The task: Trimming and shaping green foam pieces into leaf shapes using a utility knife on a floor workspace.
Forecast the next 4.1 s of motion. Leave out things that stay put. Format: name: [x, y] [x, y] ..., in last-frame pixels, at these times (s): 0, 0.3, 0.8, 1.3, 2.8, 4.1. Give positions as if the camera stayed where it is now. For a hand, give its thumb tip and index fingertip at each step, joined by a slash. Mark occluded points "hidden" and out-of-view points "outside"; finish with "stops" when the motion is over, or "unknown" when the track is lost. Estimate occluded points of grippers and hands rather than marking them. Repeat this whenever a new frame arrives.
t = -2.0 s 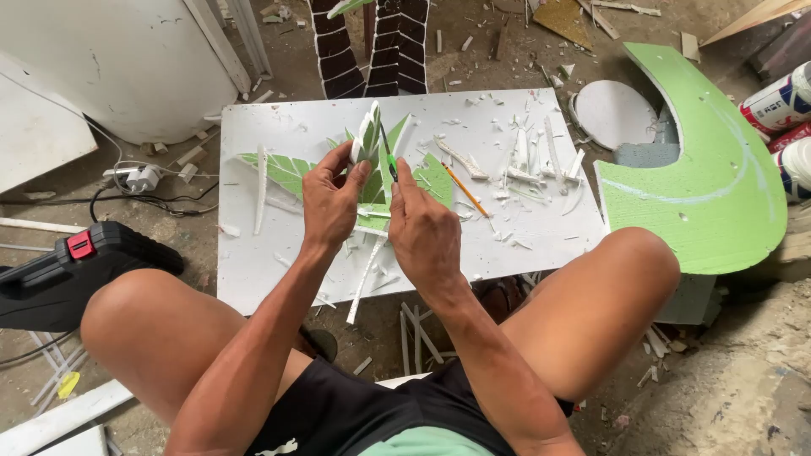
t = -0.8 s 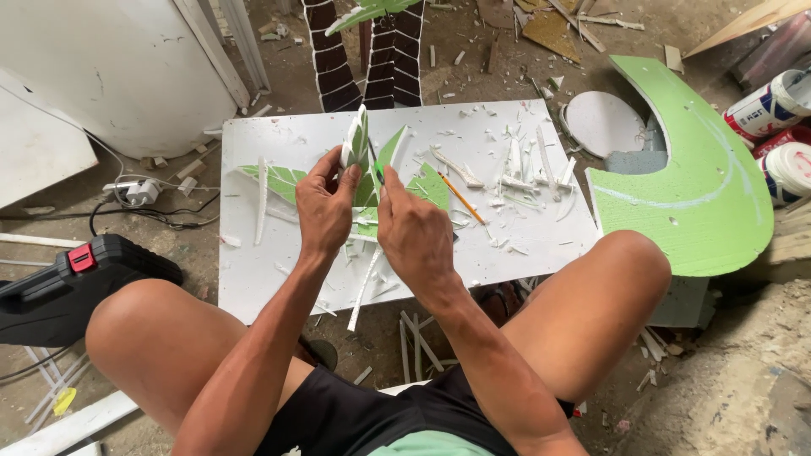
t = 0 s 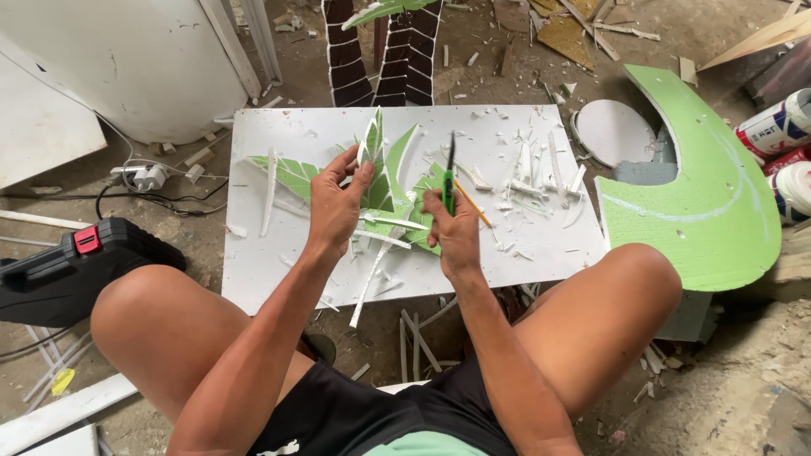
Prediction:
green utility knife: [449, 185] [419, 191] [435, 189] [456, 185] [500, 183] [508, 181]
small green foam leaf with carved veins: [371, 149] [384, 159] [400, 160] [427, 181] [419, 165] [428, 194]
left hand: [367, 165]/[360, 147] [382, 173]/[373, 153] [396, 183]/[386, 164] [413, 201]/[404, 185] [406, 189]/[401, 184] [413, 202]/[409, 190]
right hand: [427, 190]/[430, 195] [397, 209]/[403, 198] [410, 203]/[415, 197] [429, 192]/[435, 193] [476, 181]/[475, 185] [472, 184]/[477, 178]

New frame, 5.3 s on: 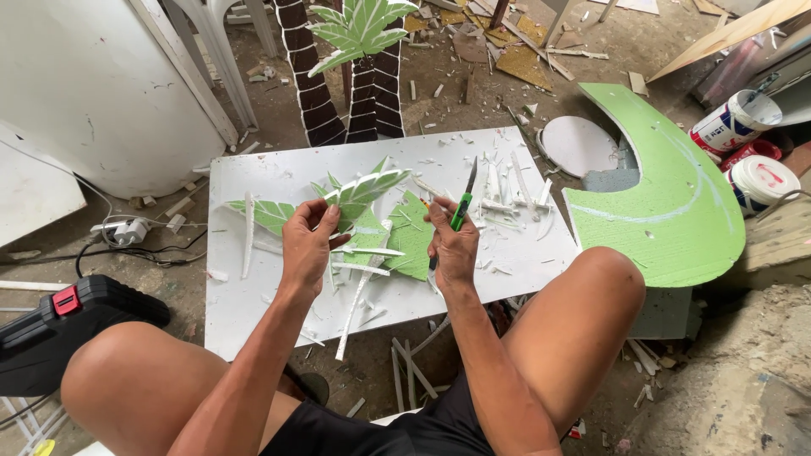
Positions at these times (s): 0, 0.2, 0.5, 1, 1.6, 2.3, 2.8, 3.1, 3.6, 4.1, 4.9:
green utility knife: [464, 203] [465, 200] [462, 198] [456, 206] [408, 201] [414, 204] [429, 196] [445, 193] [418, 211] [506, 210] [469, 215]
small green foam leaf with carved veins: [365, 193] [372, 199] [379, 204] [370, 188] [320, 191] [352, 206] [393, 238] [364, 222] [372, 195] [448, 190] [454, 201]
left hand: [333, 205]/[333, 204] [342, 208]/[341, 205] [348, 208]/[347, 205] [360, 213]/[348, 198] [338, 202]/[334, 200] [371, 219]/[367, 211] [391, 263]/[393, 259] [373, 238]/[372, 236] [367, 216]/[358, 216] [357, 251]/[337, 219] [357, 266]/[351, 259]
right hand: [434, 201]/[437, 201] [433, 201]/[440, 190] [433, 200]/[441, 185] [428, 209]/[425, 203] [411, 213]/[401, 210] [404, 212]/[407, 213] [415, 210]/[421, 198] [431, 203]/[435, 194] [395, 220]/[404, 219] [489, 209]/[491, 215] [445, 221]/[459, 230]

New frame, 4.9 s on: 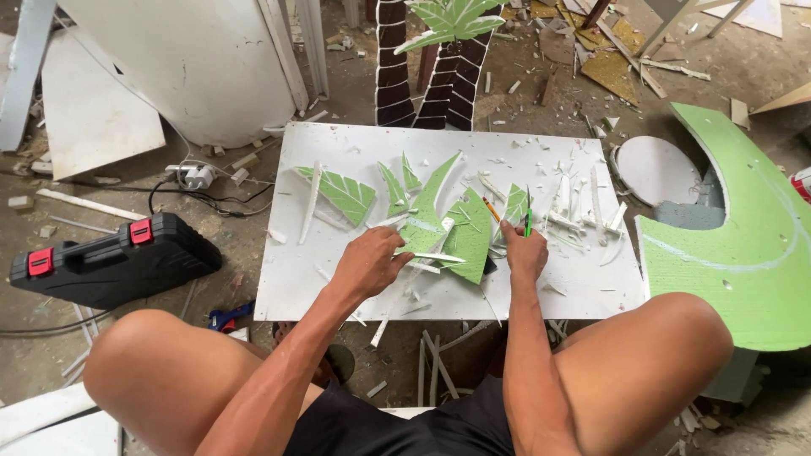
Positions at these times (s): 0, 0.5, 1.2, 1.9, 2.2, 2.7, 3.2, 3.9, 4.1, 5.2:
green utility knife: [527, 222] [496, 206] [537, 179] [525, 200] [498, 217] [489, 216] [466, 213] [483, 217] [497, 213] [457, 146]
small green foam leaf with carved veins: [516, 205] [447, 204] [369, 145] [331, 173] stops
long pointed green foam piece: [426, 213] [426, 213] [426, 213] [426, 213] [454, 216] [470, 208] [448, 218] [449, 243] [426, 189] [333, 206]
left hand: [409, 256]/[402, 247] [412, 208]/[393, 186] [363, 167]/[349, 157] [373, 196]/[354, 186] [415, 248]/[396, 227] [396, 222]/[390, 199] [423, 188]/[413, 172] [417, 219]/[431, 199] [405, 178]/[405, 150] [396, 173]/[387, 160]
right hand: [501, 224]/[513, 235] [468, 223]/[474, 219] [534, 185]/[522, 185] [520, 205]/[515, 206] [481, 219]/[481, 230] [463, 213]/[468, 217] [439, 223]/[447, 216] [457, 222]/[469, 204] [478, 216]/[482, 217] [459, 163]/[455, 148]

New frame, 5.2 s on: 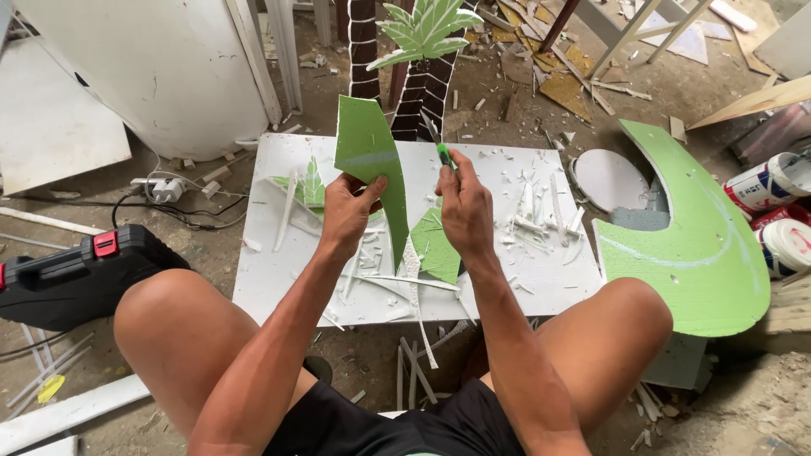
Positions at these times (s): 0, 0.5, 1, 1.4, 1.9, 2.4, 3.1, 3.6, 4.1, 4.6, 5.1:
green utility knife: [442, 152] [458, 187] [451, 177] [446, 168] [446, 161] [418, 172] [397, 160] [392, 169] [389, 178] [394, 195] [390, 202]
long pointed green foam piece: [374, 167] [390, 175] [448, 218] [430, 203] [362, 159] [356, 156] [356, 156] [349, 153] [343, 148] [339, 151] [329, 146]
left hand: [384, 178]/[375, 167] [394, 189]/[386, 177] [443, 232]/[441, 228] [435, 211]/[419, 222] [377, 169]/[372, 173] [372, 165]/[365, 165] [376, 171]/[366, 162] [369, 167]/[358, 159] [364, 161]/[353, 154] [378, 178]/[366, 175] [369, 169]/[356, 164]
right hand: [445, 167]/[440, 155] [463, 199]/[457, 186] [473, 163]/[470, 165] [449, 177]/[430, 183] [446, 170]/[439, 165] [424, 186]/[418, 169] [407, 172]/[401, 156] [401, 186]/[398, 168] [398, 197]/[394, 179] [402, 209]/[400, 192] [397, 220]/[395, 204]

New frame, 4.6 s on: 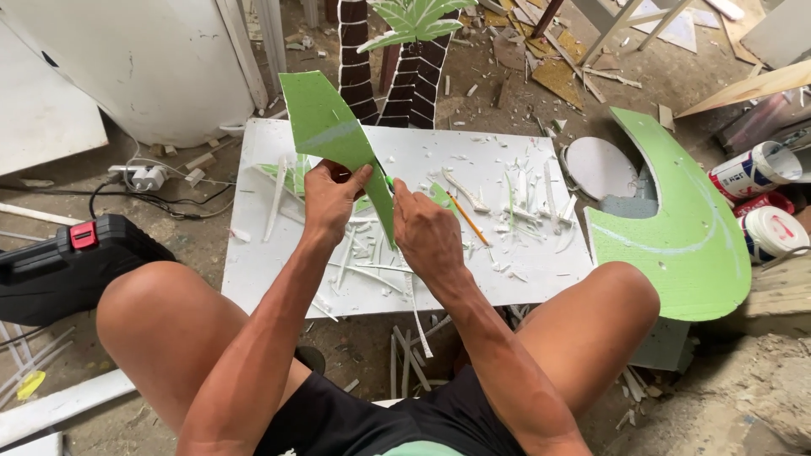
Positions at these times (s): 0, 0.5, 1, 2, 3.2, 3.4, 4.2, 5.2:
green utility knife: [389, 184] [386, 191] [399, 202] [399, 211] [477, 154] [467, 150] [439, 156] [431, 148]
long pointed green foam piece: [333, 137] [323, 132] [334, 126] [330, 126] [383, 171] [400, 199] [379, 215] [379, 211]
left hand: [373, 166]/[360, 163] [363, 157]/[349, 152] [383, 169]/[362, 164] [381, 163]/[368, 163] [438, 211]/[429, 210] [423, 200]/[409, 158] [386, 177]/[382, 158] [381, 171]/[375, 156]
right hand: [398, 197]/[396, 181] [392, 209]/[390, 193] [404, 223]/[402, 204] [404, 230]/[404, 212] [458, 166]/[466, 164] [451, 172]/[461, 163] [441, 176]/[441, 156] [437, 168]/[435, 149]

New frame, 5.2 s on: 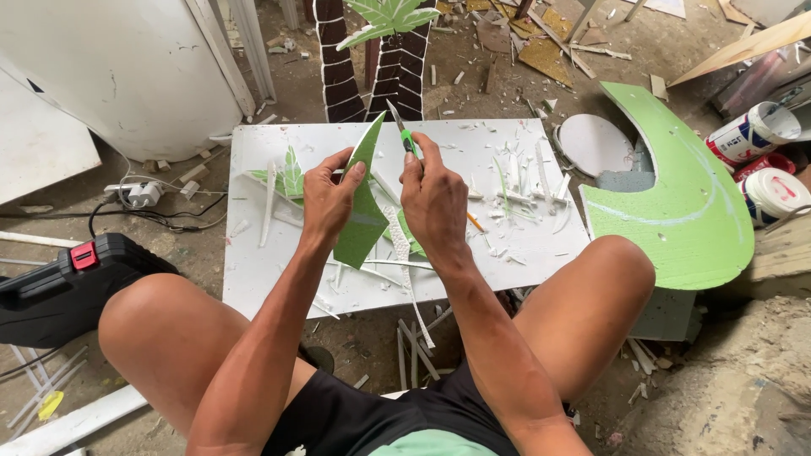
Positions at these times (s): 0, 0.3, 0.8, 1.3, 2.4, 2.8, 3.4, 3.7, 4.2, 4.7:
green utility knife: [405, 137] [394, 138] [384, 138] [381, 145] [365, 181] [365, 184] [378, 174] [379, 181] [376, 189] [377, 170]
long pointed green foam piece: [364, 205] [362, 206] [360, 202] [360, 202] [351, 197] [353, 198] [366, 187] [364, 183] [361, 181] [363, 155]
left hand: [360, 165]/[355, 151] [361, 164]/[354, 149] [356, 160]/[350, 145] [357, 160]/[351, 142] [348, 153]/[340, 137] [352, 154]/[343, 138] [357, 163]/[355, 158] [354, 156]/[352, 150] [351, 151]/[350, 146] [365, 158]/[360, 164]
right hand: [413, 156]/[411, 137] [400, 157]/[399, 138] [391, 156]/[388, 139] [388, 162]/[385, 146] [374, 198]/[371, 179] [372, 203]/[370, 183] [384, 189]/[383, 171] [386, 196]/[383, 178] [380, 200]/[378, 182] [383, 182]/[383, 162]

